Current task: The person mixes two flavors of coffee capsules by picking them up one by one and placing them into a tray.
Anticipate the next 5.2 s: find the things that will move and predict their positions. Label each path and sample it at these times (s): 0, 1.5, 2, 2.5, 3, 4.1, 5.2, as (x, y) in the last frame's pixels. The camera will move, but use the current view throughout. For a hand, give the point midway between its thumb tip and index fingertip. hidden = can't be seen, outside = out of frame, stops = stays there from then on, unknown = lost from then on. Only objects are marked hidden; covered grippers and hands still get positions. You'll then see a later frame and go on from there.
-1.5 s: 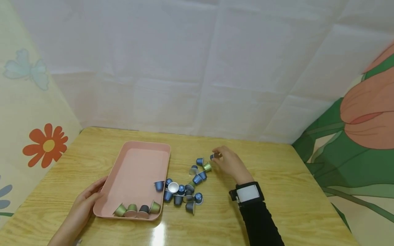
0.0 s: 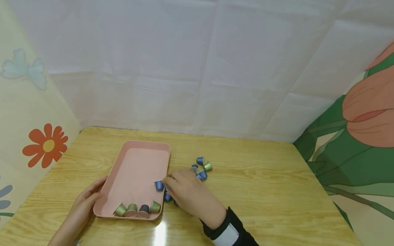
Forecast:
blue coffee capsule: hidden hidden (145, 206) (149, 191) stops
right hand: (173, 187) (152, 208) (154, 207) (160, 200) (176, 185) (208, 165) (215, 167)

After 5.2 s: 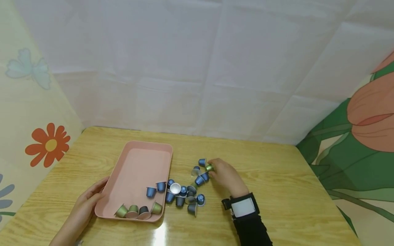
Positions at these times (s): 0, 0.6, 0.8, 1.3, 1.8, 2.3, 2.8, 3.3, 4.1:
green coffee capsule: (209, 167) (211, 169) (211, 170) (211, 169) (208, 165) (193, 172) (172, 188) (154, 207) (148, 209)
right hand: (217, 169) (217, 170) (217, 171) (218, 170) (214, 166) (200, 172) (180, 188) (162, 203) (156, 208)

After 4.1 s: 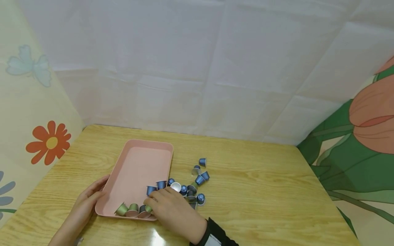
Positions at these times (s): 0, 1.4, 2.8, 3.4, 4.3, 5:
green coffee capsule: (148, 208) (144, 197) stops
right hand: (155, 208) (169, 193) (215, 173) (212, 176) (214, 178) (206, 176)

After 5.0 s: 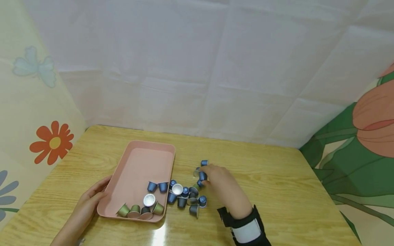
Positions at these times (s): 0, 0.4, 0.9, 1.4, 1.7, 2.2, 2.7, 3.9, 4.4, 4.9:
blue coffee capsule: (203, 176) (184, 187) (166, 199) (154, 207) (149, 207) (150, 204) (151, 199) stops
right hand: (208, 178) (190, 187) (171, 200) (161, 205) (156, 207) (157, 207) (162, 202) (199, 167) (207, 164) (212, 165)

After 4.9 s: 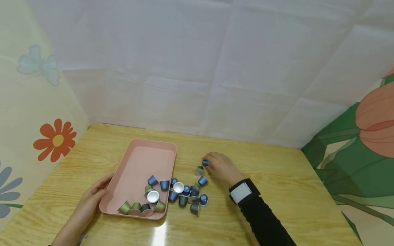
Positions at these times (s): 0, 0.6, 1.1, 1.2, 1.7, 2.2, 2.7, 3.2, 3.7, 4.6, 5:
blue coffee capsule: (206, 163) (207, 162) (208, 162) (209, 163) (204, 166) (196, 170) (183, 175) (164, 185) (157, 190) (157, 195) (157, 195)
right hand: (213, 164) (216, 164) (217, 165) (216, 165) (212, 169) (205, 172) (192, 177) (174, 185) (166, 192) stops

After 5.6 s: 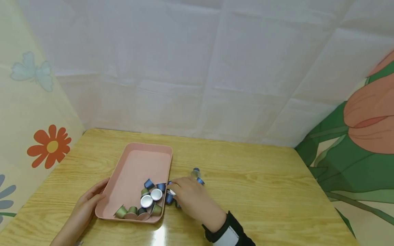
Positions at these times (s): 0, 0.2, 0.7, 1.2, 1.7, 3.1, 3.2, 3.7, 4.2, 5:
blue coffee capsule: (201, 182) (200, 182) (200, 182) (199, 182) (199, 182) (200, 183) (201, 182) (197, 179) (187, 184) (158, 199)
right hand: (178, 193) (186, 188) (195, 184) (203, 182) (205, 182) (209, 183) (209, 183) (205, 180) (195, 185) (168, 198)

